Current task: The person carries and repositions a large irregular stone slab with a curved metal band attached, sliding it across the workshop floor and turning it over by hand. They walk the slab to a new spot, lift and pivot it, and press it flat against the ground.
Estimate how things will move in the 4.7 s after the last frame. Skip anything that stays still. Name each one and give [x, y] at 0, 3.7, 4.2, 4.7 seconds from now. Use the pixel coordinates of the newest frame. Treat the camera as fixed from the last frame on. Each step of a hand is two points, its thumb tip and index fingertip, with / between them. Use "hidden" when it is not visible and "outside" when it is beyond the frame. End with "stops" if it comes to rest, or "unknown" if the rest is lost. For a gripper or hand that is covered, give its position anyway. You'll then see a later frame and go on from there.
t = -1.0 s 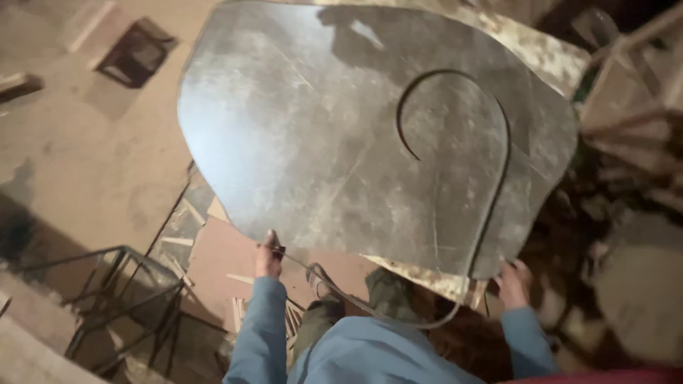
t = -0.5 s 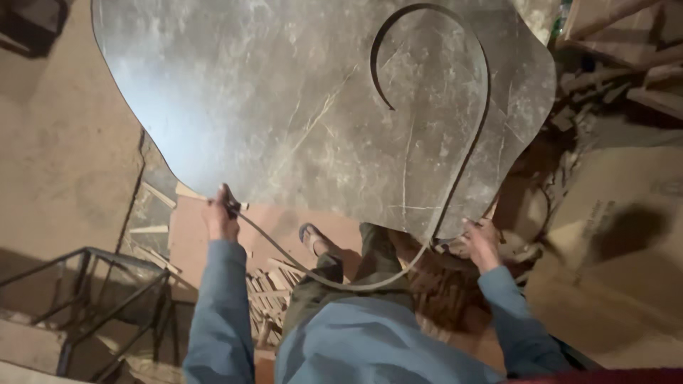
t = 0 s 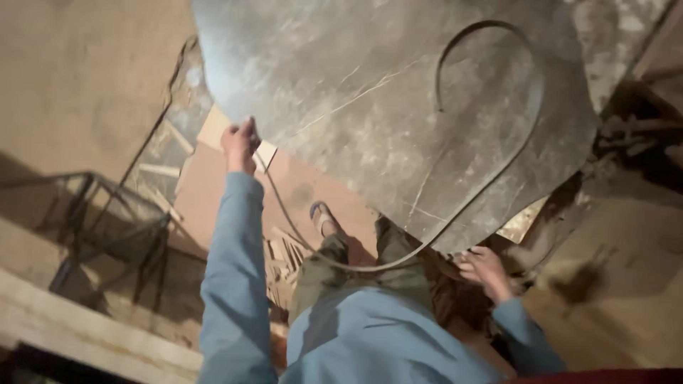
large irregular grey marble-patterned slab: [390, 75] [415, 94] stops
right hand: [466, 251]/[470, 247] [358, 138]/[345, 121] stops

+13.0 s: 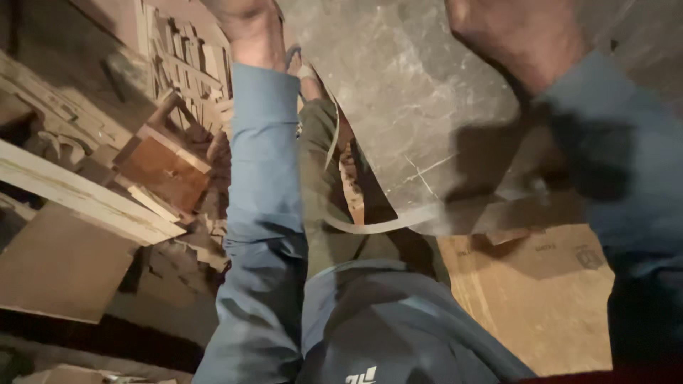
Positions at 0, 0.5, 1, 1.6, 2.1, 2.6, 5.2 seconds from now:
long curved grey edge band: hidden [403, 222] [389, 227] [368, 219] [381, 226] [394, 227] hidden

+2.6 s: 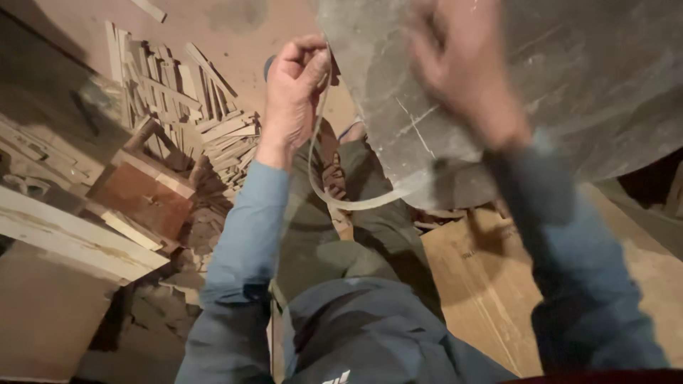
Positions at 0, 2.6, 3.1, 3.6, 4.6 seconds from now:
long curved grey edge band: [400, 193] hidden hidden [496, 221] [492, 224]
right hand: [402, 61]/[419, 33] [413, 89]/[419, 38] [407, 87]/[416, 42] [418, 71]/[424, 44] unknown

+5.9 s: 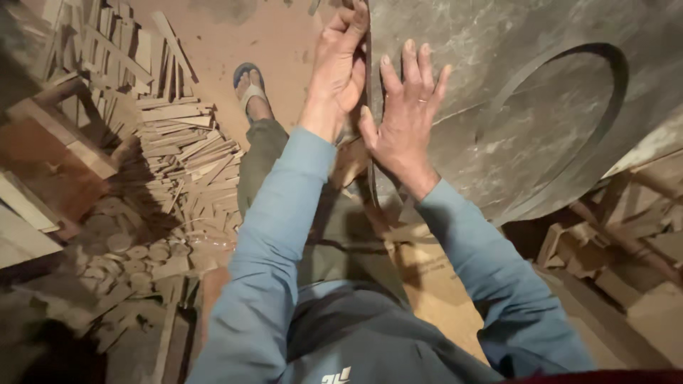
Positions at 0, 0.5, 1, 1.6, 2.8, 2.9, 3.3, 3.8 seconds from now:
long curved grey edge band: [416, 237] [424, 239] [431, 241] [433, 248] [454, 232] [453, 232] [397, 224] [388, 226]
right hand: [364, 110]/[385, 61] [364, 109]/[386, 58] [360, 114]/[390, 61] [392, 123]/[404, 80] [375, 145]/[365, 145] [362, 161]/[354, 158] [340, 163]/[338, 160] [339, 170]/[335, 167]

